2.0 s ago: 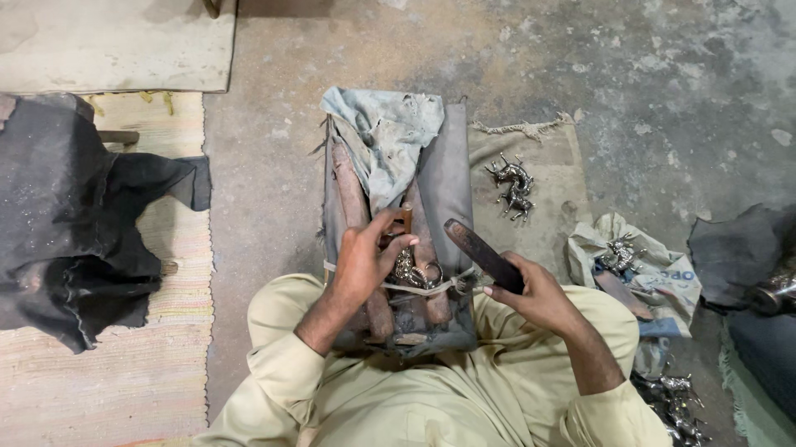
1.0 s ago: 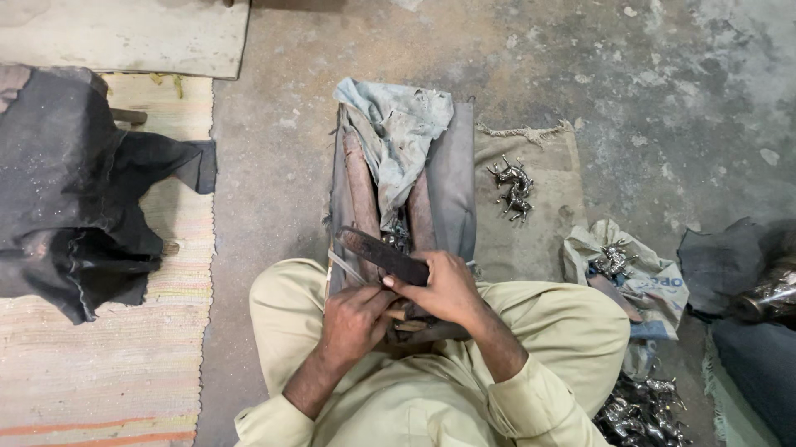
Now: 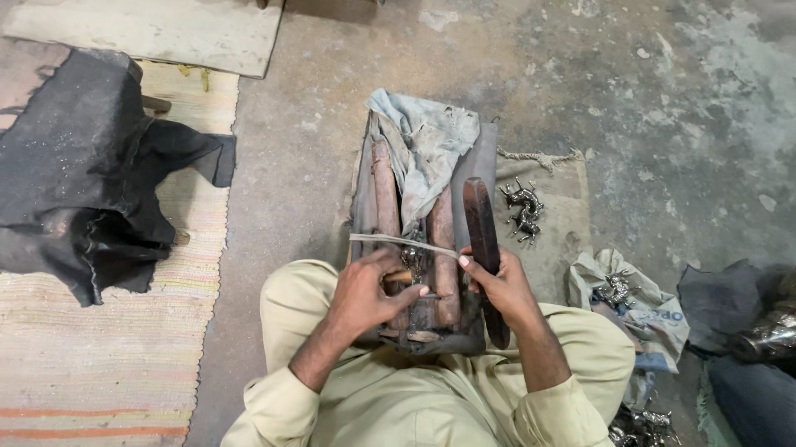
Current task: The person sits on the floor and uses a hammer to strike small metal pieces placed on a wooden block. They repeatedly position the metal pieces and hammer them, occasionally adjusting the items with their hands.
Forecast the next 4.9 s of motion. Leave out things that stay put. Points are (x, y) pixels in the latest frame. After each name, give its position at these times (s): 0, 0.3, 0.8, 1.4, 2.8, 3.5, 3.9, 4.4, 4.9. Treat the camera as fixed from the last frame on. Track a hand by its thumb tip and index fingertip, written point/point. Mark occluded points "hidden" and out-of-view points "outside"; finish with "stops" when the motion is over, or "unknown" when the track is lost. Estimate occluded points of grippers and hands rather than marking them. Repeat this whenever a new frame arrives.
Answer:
dark wooden mallet stick: (485, 258) (496, 269) (516, 296) (547, 297) (567, 273) (546, 267) (540, 268) (520, 287) (507, 275)
small brown chisel punch: (398, 276) (386, 284) (358, 245) (448, 255) (443, 273) (424, 275) (429, 274) (392, 270) (384, 274)
left hand: (419, 293)/(401, 268) (407, 303)/(391, 279) (372, 259)/(367, 239) (449, 275)/(443, 244) (442, 292)/(439, 270) (419, 287)/(420, 273) (410, 287)/(425, 268) (394, 279)/(393, 263) (381, 280)/(386, 271)
right hand: (463, 260)/(462, 255) (472, 270)/(470, 264) (501, 290)/(495, 281) (532, 309)/(524, 291) (565, 282)/(544, 246) (546, 282)/(531, 248) (545, 293)/(529, 260) (519, 303)/(509, 270) (498, 271)/(483, 254)

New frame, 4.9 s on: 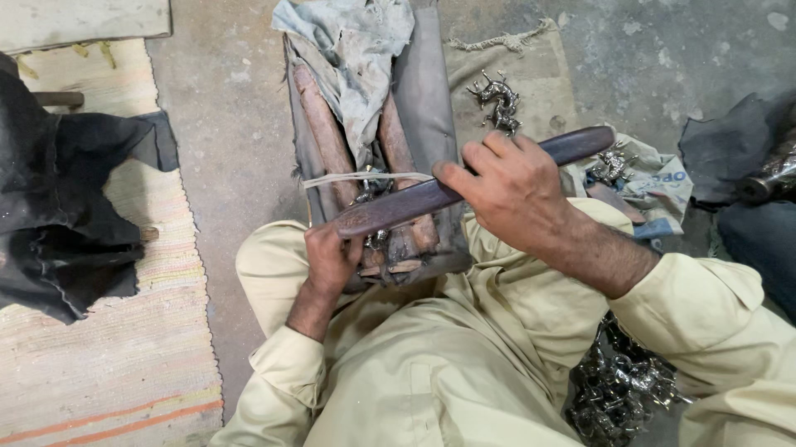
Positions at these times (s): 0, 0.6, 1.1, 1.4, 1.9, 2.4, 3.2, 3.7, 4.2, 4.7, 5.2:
dark wooden mallet stick: (479, 181) (467, 164) (488, 185) (515, 190) (507, 178) (511, 193) (489, 149) (499, 150) (508, 149) (498, 151) (503, 151)
small brown chisel punch: (361, 215) (353, 222) (385, 204) (381, 212) (391, 211) (371, 199) (372, 179) (378, 182) (378, 188) (381, 190) (392, 199)
left hand: (361, 222)/(362, 212) (374, 217)/(358, 202) (377, 216)/(377, 197) (370, 228)/(382, 207) (384, 224)/(386, 201) (380, 208)/(372, 191) (363, 197)/(365, 170) (367, 200)/(368, 177) (370, 198)/(368, 177) (372, 204)/(375, 181) (376, 207)/(385, 182)
right hand: (469, 180)/(448, 166) (454, 167)/(434, 141) (484, 204)/(472, 169) (503, 190)/(486, 167) (507, 190)/(497, 161) (510, 206)/(493, 174) (483, 166)/(492, 132) (494, 158)/(474, 133) (500, 156)/(477, 133) (494, 153)/(478, 131) (509, 161)/(492, 132)

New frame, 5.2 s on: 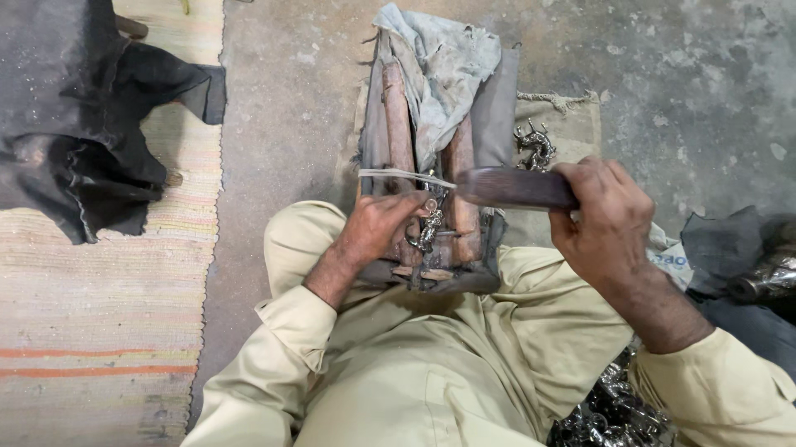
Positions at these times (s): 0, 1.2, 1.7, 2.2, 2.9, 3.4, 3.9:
dark wooden mallet stick: (553, 191) (542, 131) (552, 126) (548, 133) (558, 149) (565, 167) (561, 184)
small brown chisel punch: (428, 209) (417, 174) (424, 181) (432, 194) (434, 202) (426, 226) (422, 211)
left hand: (409, 213)/(427, 191) (428, 191)/(411, 167) (436, 199)/(419, 178) (432, 207)/(425, 185) (430, 209)/(427, 194) (430, 215)/(431, 204) (428, 211)/(420, 194)
right hand: (556, 201)/(550, 171) (536, 147)/(509, 120) (540, 138)/(520, 115) (545, 143)/(523, 115) (549, 148)/(532, 131) (551, 163)/(528, 151) (550, 193)/(531, 162)

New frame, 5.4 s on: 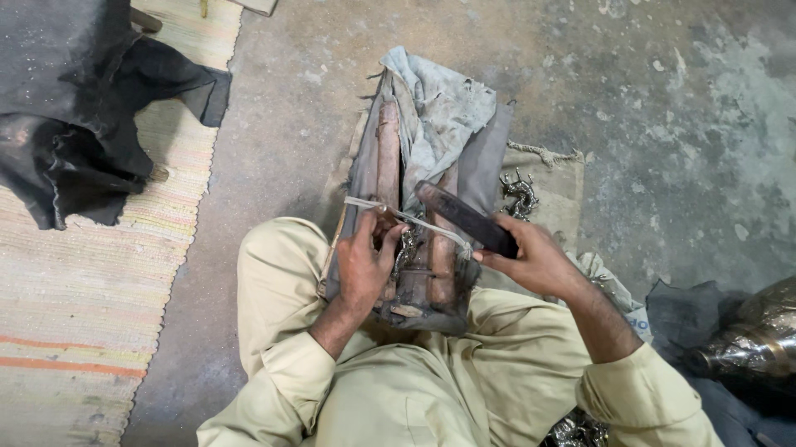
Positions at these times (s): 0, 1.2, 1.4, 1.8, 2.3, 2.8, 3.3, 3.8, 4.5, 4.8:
dark wooden mallet stick: (488, 232) (505, 166) (519, 166) (528, 164) (517, 165) (527, 162) (513, 152) (522, 161) (520, 185) (524, 180)
small brown chisel punch: (386, 215) (392, 227) (393, 233) (398, 234) (399, 229) (398, 227) (398, 224) (396, 235) stops
left hand: (403, 225)/(385, 218) (410, 233)/(393, 223) (410, 233)/(393, 219) (412, 235)/(397, 222) (413, 236)/(402, 220) (407, 233)/(398, 218) (410, 233)/(400, 221) (412, 239)/(400, 226) (411, 246)/(400, 234) (411, 247)/(399, 229)
right hand: (476, 257)/(485, 235) (494, 176)/(479, 160) (501, 179)/(488, 167) (510, 177)/(494, 161) (510, 176)/(489, 157) (520, 174)/(499, 156) (496, 162)/(479, 150) (518, 178)/(497, 151) (503, 191)/(493, 180) (507, 191)/(492, 178)

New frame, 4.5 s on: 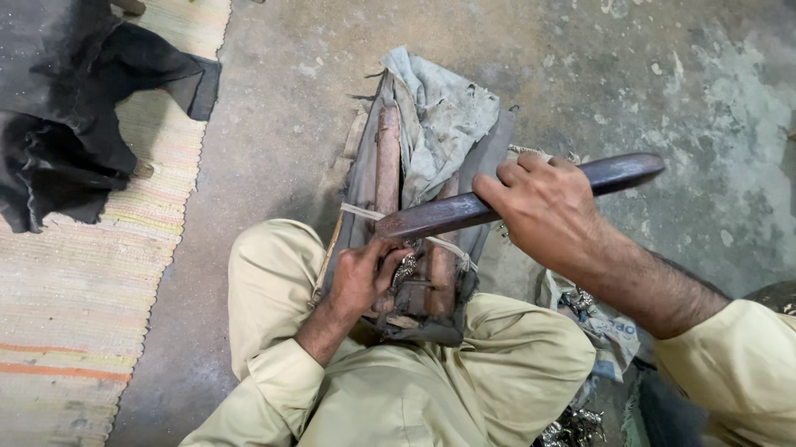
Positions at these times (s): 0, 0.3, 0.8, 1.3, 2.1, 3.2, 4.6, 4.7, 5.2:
dark wooden mallet stick: (520, 196) (525, 191) (508, 186) (533, 190) (505, 174) (515, 201) (504, 192) (502, 193) (515, 199)
left hand: (406, 250)/(396, 238) (406, 251)/(395, 233) (407, 251)/(397, 233) (407, 250)/(397, 239) (395, 246)/(388, 223) (409, 254)/(395, 238) (391, 257)/(378, 221) (392, 257)/(378, 223) (386, 259)/(378, 232)
right hand: (502, 201)/(493, 189) (507, 202)/(492, 187) (504, 203)/(495, 171) (510, 197)/(500, 178) (508, 189)/(504, 159) (509, 216)/(492, 190) (495, 200)/(481, 182) (501, 202)/(488, 184) (504, 200)/(489, 188)

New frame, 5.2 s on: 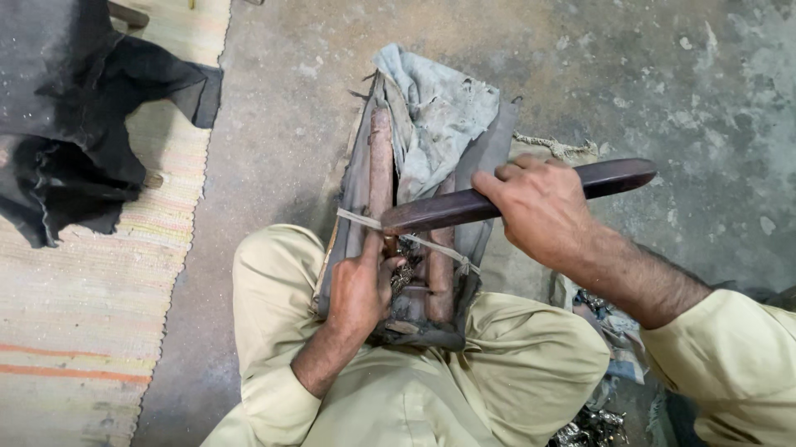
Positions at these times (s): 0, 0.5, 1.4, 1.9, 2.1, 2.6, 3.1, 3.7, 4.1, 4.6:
dark wooden mallet stick: (520, 196) (504, 194) (509, 206) (517, 189) (538, 184) (534, 169) (562, 188) (525, 355) (472, 314) (473, 331)
small brown chisel punch: (391, 246) (390, 245) (380, 252) (399, 260) (402, 252) (409, 247) (403, 249) (330, 235) (325, 224) (291, 200)
left hand: (391, 260)/(382, 233) (392, 260)/(384, 241) (397, 266)/(390, 251) (401, 268)/(402, 242) (405, 265)/(402, 246) (421, 260)/(411, 243) (417, 262)/(407, 245) (343, 246)/(338, 230) (341, 241)/(336, 222) (311, 217)/(306, 198)
right hand: (509, 198)/(492, 186) (506, 205)/(493, 182) (509, 221)/(492, 196) (504, 200)/(478, 184) (522, 191)/(494, 176) (520, 179)/(503, 163) (542, 203)/(512, 189) (500, 334)/(509, 333) (461, 321)/(476, 312) (455, 327)/(472, 310)

